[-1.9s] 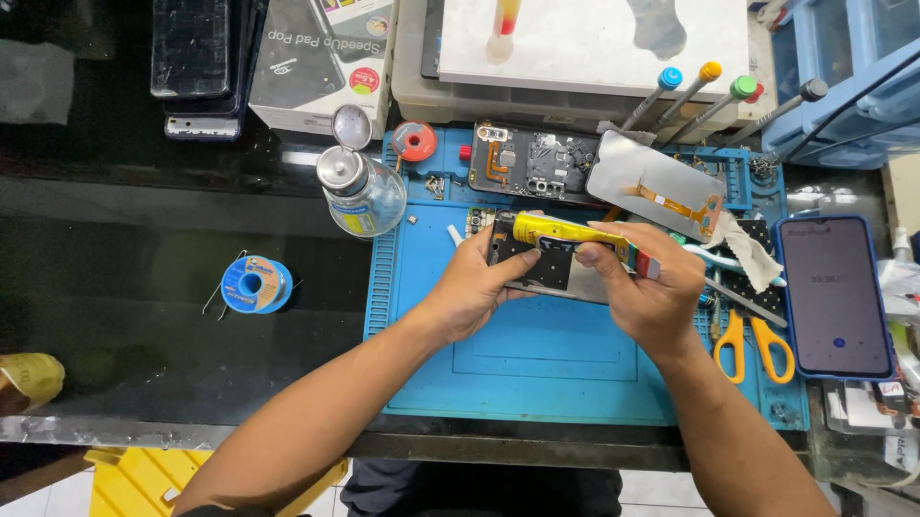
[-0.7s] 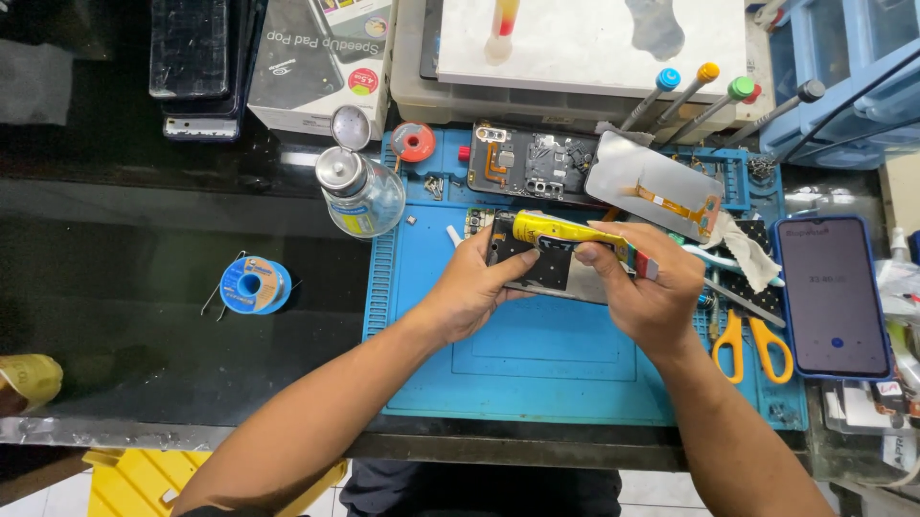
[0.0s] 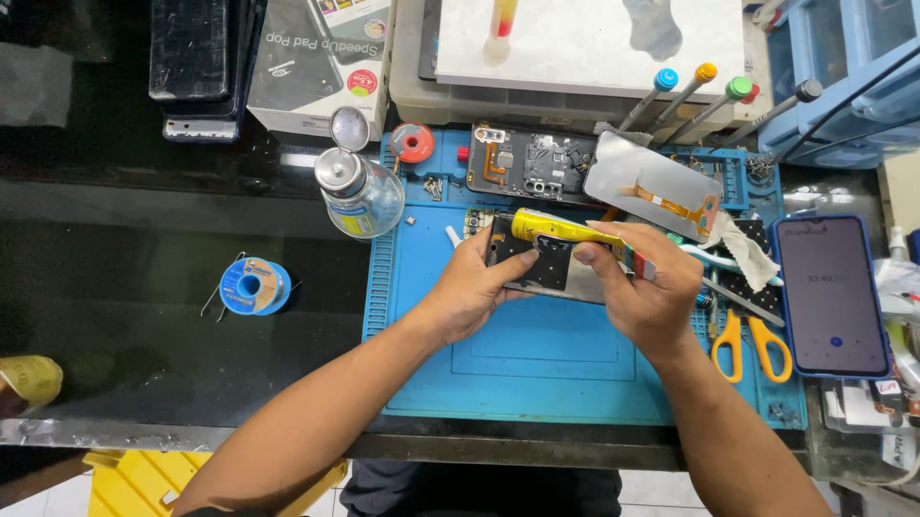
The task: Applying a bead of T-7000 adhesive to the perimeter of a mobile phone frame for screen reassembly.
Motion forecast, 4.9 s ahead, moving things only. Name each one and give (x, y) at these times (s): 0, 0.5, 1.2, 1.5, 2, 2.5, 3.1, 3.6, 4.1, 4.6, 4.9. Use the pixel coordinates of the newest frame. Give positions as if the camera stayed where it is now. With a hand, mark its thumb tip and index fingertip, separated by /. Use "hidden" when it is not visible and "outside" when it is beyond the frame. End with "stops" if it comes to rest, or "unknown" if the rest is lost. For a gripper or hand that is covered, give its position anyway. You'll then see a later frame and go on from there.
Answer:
yellow T-7000 glue tube: (574, 233) (574, 232) (575, 231) (573, 235) (560, 261) stops
right hand: (585, 240)/(594, 228) (586, 239)/(594, 228) (585, 239)/(596, 228) (580, 245)/(596, 235) (560, 275)/(579, 262) stops

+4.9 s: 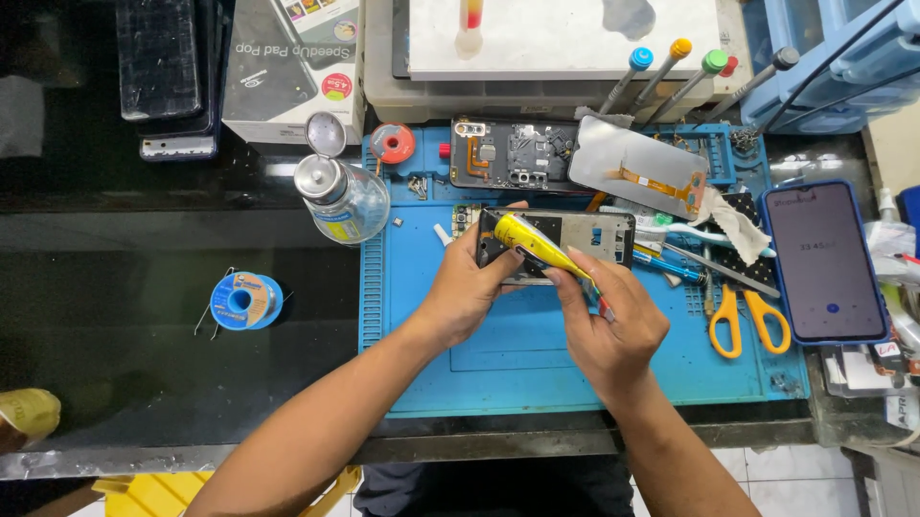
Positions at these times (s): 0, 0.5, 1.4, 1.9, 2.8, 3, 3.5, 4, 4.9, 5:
yellow T-7000 glue tube: (549, 253) (554, 251) (562, 252) (564, 252) (574, 255) (573, 256) (580, 257) stops
right hand: (554, 266)/(574, 254) (561, 266)/(582, 251) (566, 266)/(591, 252) (569, 267)/(595, 252) (578, 265)/(603, 249) (584, 265)/(606, 248) (593, 265)/(614, 250) stops

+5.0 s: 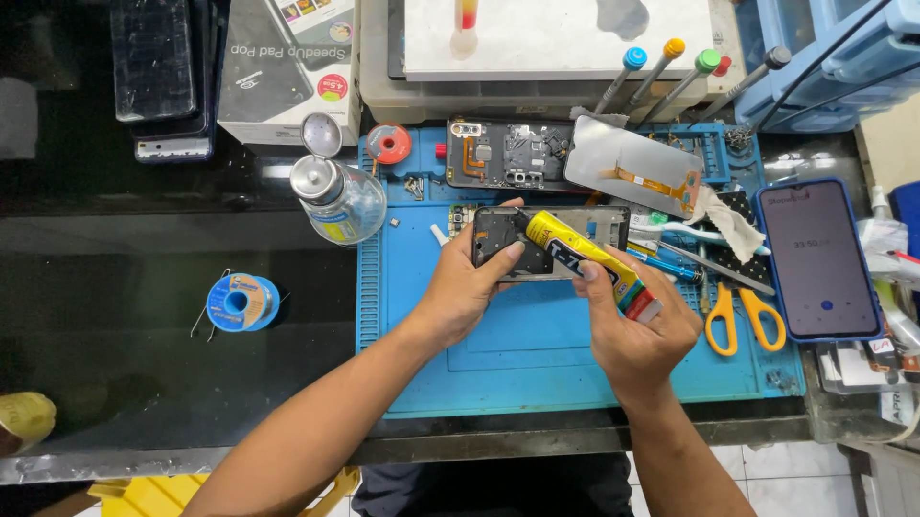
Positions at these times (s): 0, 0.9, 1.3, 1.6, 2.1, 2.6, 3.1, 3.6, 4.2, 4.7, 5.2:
yellow T-7000 glue tube: (582, 257) (586, 257) (585, 258) (590, 257) (588, 260) (593, 260) (594, 260) (596, 259) (641, 253) (697, 256) hidden
right hand: (591, 263)/(613, 250) (591, 262)/(613, 251) (593, 263)/(615, 253) (594, 261)/(616, 251) (594, 263)/(617, 252) (601, 262)/(623, 252) (599, 264)/(622, 253) (602, 262)/(626, 253) (658, 256)/(651, 258) (727, 261)/(713, 254) outside/(909, 258)

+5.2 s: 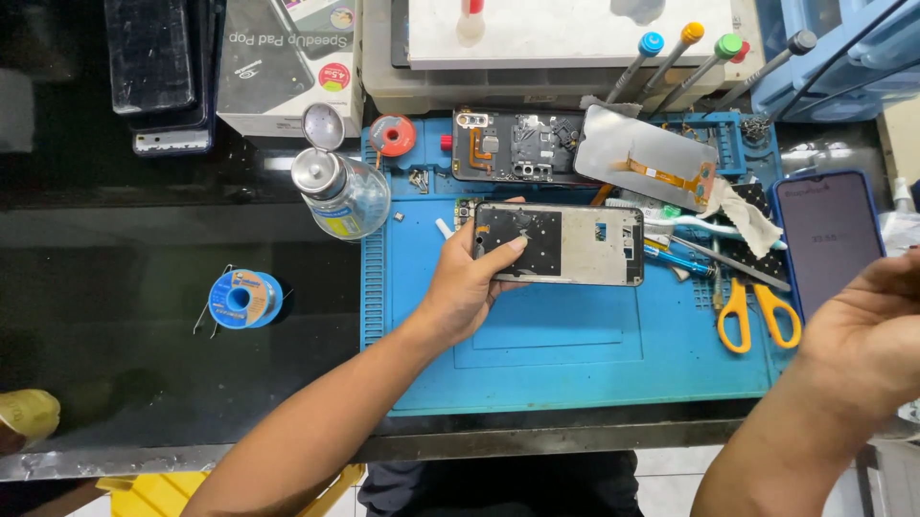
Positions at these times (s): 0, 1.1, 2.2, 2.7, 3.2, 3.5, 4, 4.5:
right hand: outside (594, 284)/(619, 266) (589, 277)/(615, 262) (597, 277)/(623, 262) (595, 276)/(621, 262) (599, 276)/(624, 261) (603, 277)/(627, 262) (609, 277)/(630, 264)

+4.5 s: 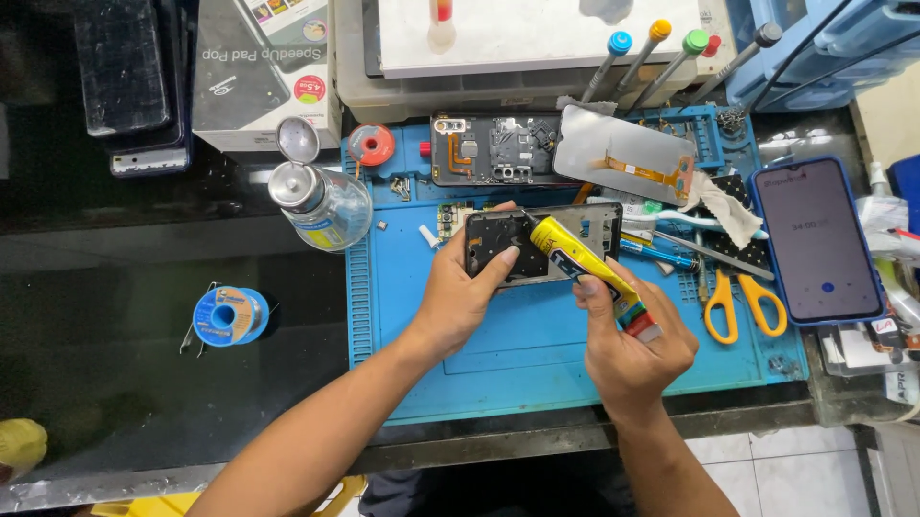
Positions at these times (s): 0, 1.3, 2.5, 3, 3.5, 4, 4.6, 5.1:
yellow T-7000 glue tube: (584, 267) (591, 266) (594, 267) (598, 267) (598, 267) (599, 267) (603, 268) (594, 268)
right hand: (590, 276)/(610, 261) (595, 275)/(616, 262) (599, 277)/(621, 264) stops

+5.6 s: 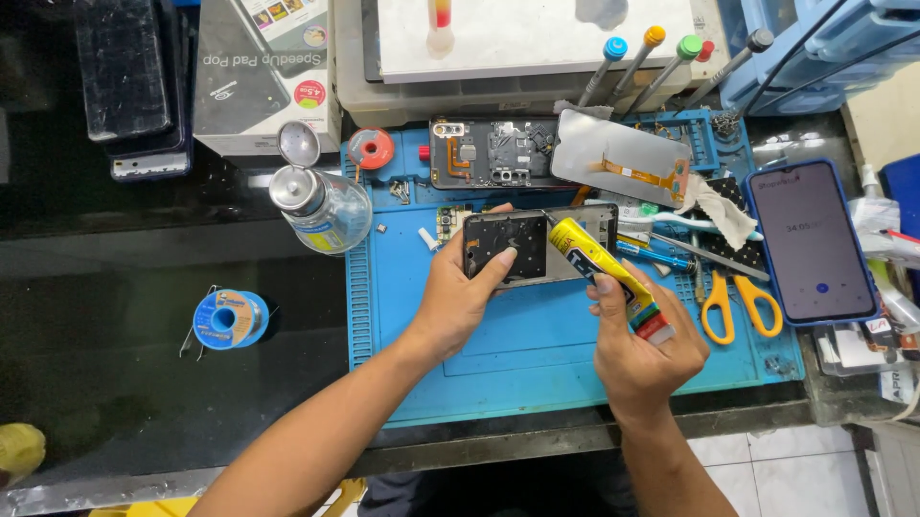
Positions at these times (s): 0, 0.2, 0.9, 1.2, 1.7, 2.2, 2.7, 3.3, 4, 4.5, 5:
yellow T-7000 glue tube: (601, 270) (603, 272) (624, 272) (604, 273) (607, 274) (605, 272) (610, 271) (602, 271) (607, 271) stops
right hand: (604, 278)/(628, 264) (605, 277)/(627, 265) (623, 276)/(648, 262) (605, 278)/(629, 267) (608, 281)/(632, 269) (606, 278)/(630, 267) (609, 279)/(634, 267) (604, 280)/(629, 267) (609, 280)/(634, 267) stops

